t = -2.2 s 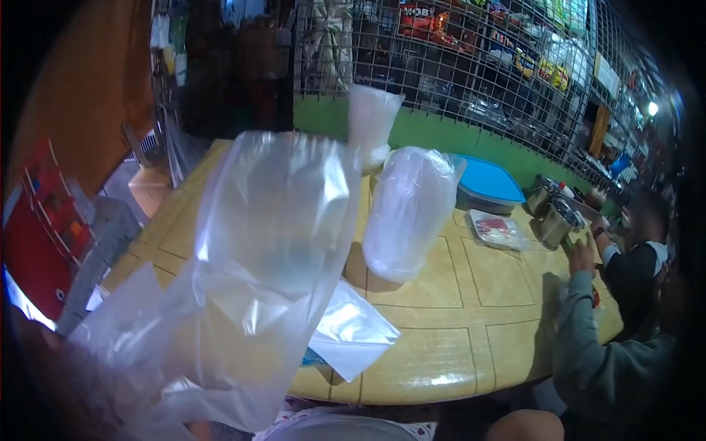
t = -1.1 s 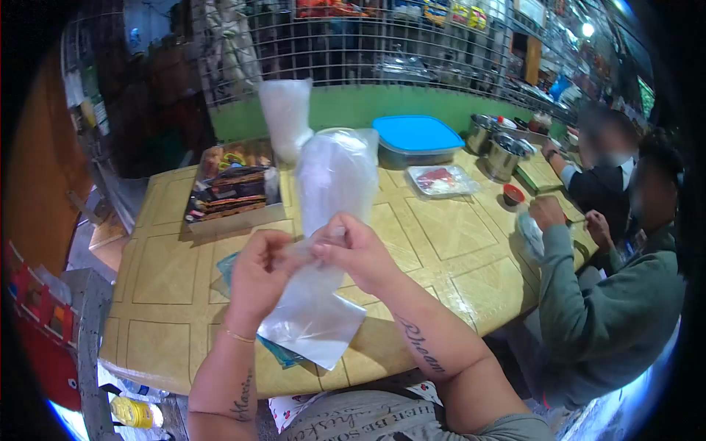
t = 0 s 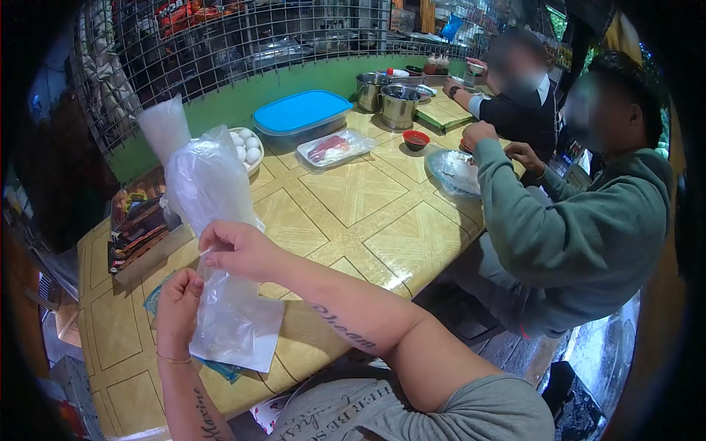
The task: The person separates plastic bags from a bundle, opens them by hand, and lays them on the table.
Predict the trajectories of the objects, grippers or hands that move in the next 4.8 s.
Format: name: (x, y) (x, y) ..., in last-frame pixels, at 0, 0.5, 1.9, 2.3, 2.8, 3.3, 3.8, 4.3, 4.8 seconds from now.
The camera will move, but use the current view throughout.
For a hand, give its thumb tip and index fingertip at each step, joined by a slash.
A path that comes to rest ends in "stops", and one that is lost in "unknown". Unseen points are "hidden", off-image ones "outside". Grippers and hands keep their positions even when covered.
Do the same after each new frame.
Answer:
clear plastic bag: (226, 303) (209, 311) (197, 320) (199, 283) (186, 311) (197, 318) (210, 332) (148, 109) (213, 201)
left hand: (203, 282)/(201, 288) (195, 272)/(197, 280) (202, 270)/(202, 275) (176, 269)/(168, 279) (184, 287)/(172, 277) (170, 302)/(176, 291) (173, 326)/(178, 301) (116, 146)/(128, 121) (218, 251)/(216, 236)
right hand: (210, 261)/(209, 253) (209, 276)/(206, 259) (202, 292)/(193, 274) (239, 222)/(236, 216) (203, 295)/(194, 282) (219, 276)/(224, 269) (238, 246)/(225, 231) (243, 79)/(235, 56) (249, 213)/(238, 195)

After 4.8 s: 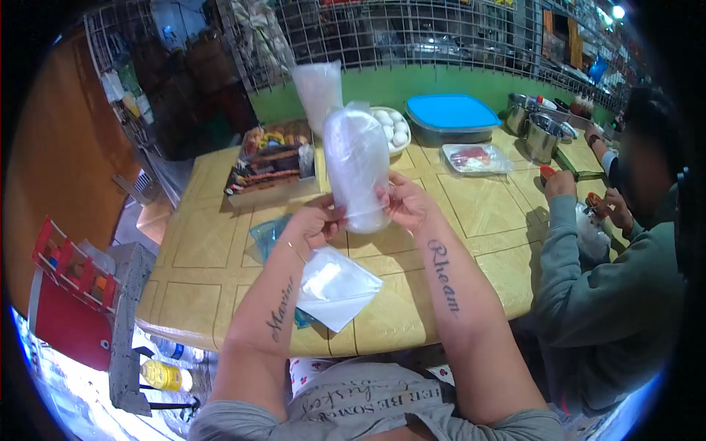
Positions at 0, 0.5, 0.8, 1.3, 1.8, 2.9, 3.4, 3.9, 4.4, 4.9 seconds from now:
clear plastic bag: (357, 165) (362, 165) (351, 161) (346, 162) (341, 153) stops
clear plastic bag: hidden hidden hidden hidden hidden (319, 275) (301, 264) (311, 256) (310, 251) (311, 256)
left hand: (344, 211)/(346, 198) (340, 210)/(333, 195) (352, 205)/(343, 200) (321, 215)/(317, 209) (330, 282)/(322, 272) (310, 263)/(301, 254) (294, 216)/(287, 220) (268, 198)/(277, 203) (300, 215)/(304, 216) (301, 214)/(301, 214)
right hand: (386, 189)/(380, 169) (396, 171)/(402, 161) (359, 182)/(382, 147) (371, 204)/(370, 195) (403, 172)/(402, 162) (338, 231)/(338, 228) (311, 253)/(322, 236) (323, 223)/(328, 221) stops

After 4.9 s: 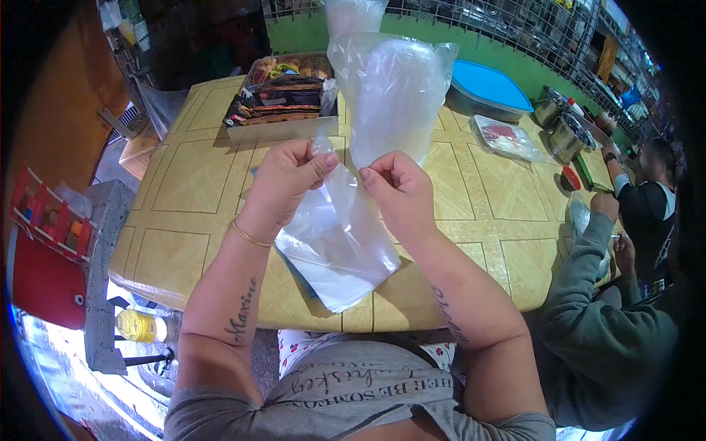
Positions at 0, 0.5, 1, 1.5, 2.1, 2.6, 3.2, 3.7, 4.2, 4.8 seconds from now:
clear plastic bag: (340, 215) (349, 220) (343, 204) (364, 218) (424, 179) (390, 200) (361, 233) (383, 180) (432, 198) (415, 194)
clear plastic bag: hidden hidden (302, 171) (279, 174) (314, 216) (304, 225) stops
left hand: (336, 159)/(333, 159) (345, 159)/(346, 173) (269, 115)/(277, 121) (220, 119)/(221, 122) (301, 170)/(280, 162) (377, 190)/(369, 158) (367, 200)/(359, 201) (327, 165)/(321, 169) (354, 180)/(356, 174) (348, 191)/(360, 185)
right hand: (363, 174)/(370, 174) (347, 195)/(354, 190) (358, 186)/(366, 191) (388, 170)/(389, 173) (478, 131)/(471, 118) (425, 152)/(420, 132) (352, 216)/(356, 169) (448, 139)/(448, 142) (353, 209)/(370, 180) (358, 205)/(371, 194)

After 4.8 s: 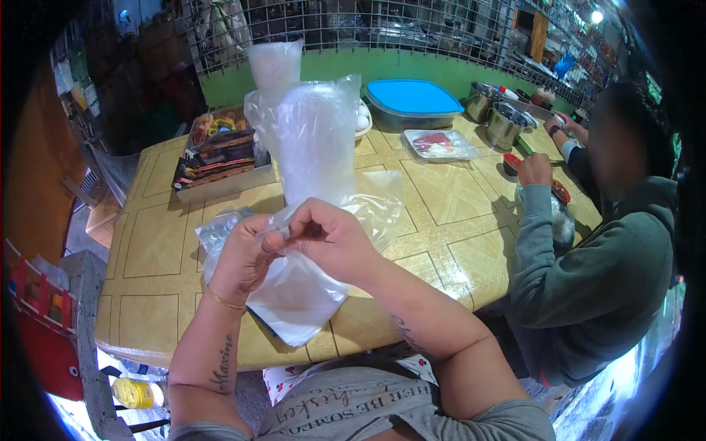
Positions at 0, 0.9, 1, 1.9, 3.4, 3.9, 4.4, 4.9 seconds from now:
clear plastic bag: (336, 226) (276, 270) (277, 276) (261, 284) (270, 256) (255, 301) (300, 58) (317, 151)
left hand: (274, 238)/(288, 229) (280, 224)/(271, 235) (276, 220)/(261, 235) (282, 225)/(277, 231) (273, 232)/(258, 242) (267, 274)/(266, 254) (222, 60)/(247, 50) (298, 176)/(299, 167)
right hand: (288, 247)/(296, 235) (305, 223)/(310, 214) (312, 216)/(317, 208) (289, 234)/(299, 209) (301, 246)/(292, 229) (332, 249)/(323, 226) (402, 67)/(386, 59) (348, 180)/(340, 162)

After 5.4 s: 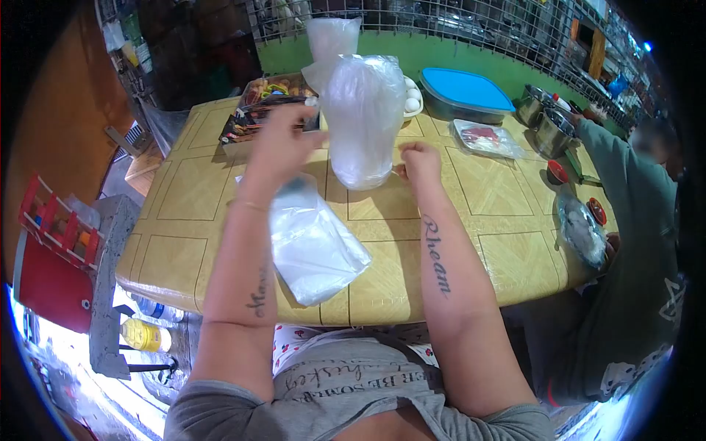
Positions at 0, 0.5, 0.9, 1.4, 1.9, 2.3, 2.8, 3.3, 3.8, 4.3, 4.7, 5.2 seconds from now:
clear plastic bag: (306, 226) (284, 219) (286, 202) (286, 194) (302, 216) (324, 175) (347, 156) (348, 150) (344, 153) (362, 184) (358, 200) (350, 172)
left hand: (326, 133)/(312, 116) (258, 174)/(254, 168) (282, 161)/(277, 154) (275, 146)/(273, 155) (309, 203)/(303, 193) (279, 163)/(274, 170) (273, 154)/(276, 160) (272, 151)/(275, 158) (279, 156)/(279, 163) (307, 179)/(303, 171) (312, 177)/(312, 170) (300, 176)/(293, 166)
right hand: (405, 154)/(401, 148) (381, 137)/(378, 127) (300, 178)/(317, 136) (324, 167)/(327, 163) (314, 186)/(313, 185) (392, 129)/(388, 133) (409, 123)/(404, 133) (414, 124)/(417, 127) (424, 128)/(433, 129) (294, 207)/(303, 173) (319, 184)/(315, 174) (380, 150)/(372, 143)

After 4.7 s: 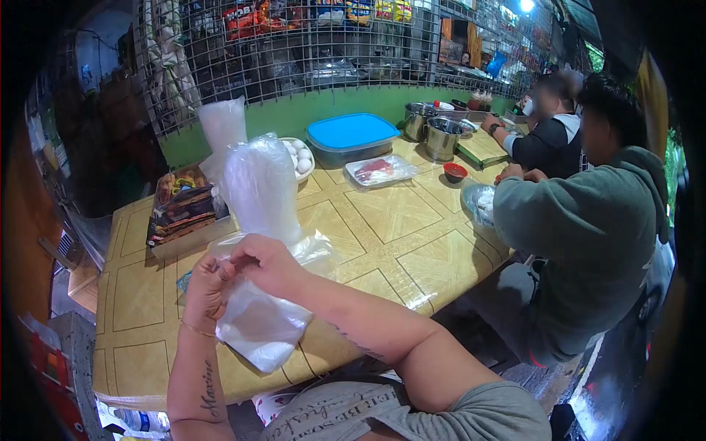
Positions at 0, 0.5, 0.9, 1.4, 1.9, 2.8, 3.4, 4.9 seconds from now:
clear plastic bag: (276, 270) (262, 249) (261, 258) (265, 295) (265, 224) (258, 195) (259, 199) (259, 203)
left hand: (234, 262)/(232, 256) (225, 263)/(216, 255) (266, 276)/(252, 252) (239, 275)/(244, 278) (191, 221)/(190, 211) (245, 230)/(247, 226) (213, 221)/(206, 211) (195, 274)/(192, 276)
right hand: (242, 266)/(236, 258) (282, 221)/(273, 218) (268, 237)/(258, 228) (268, 267)/(268, 256) (308, 171)/(297, 152) (291, 210)/(286, 198) (302, 216)/(301, 215) (249, 330)/(244, 314)

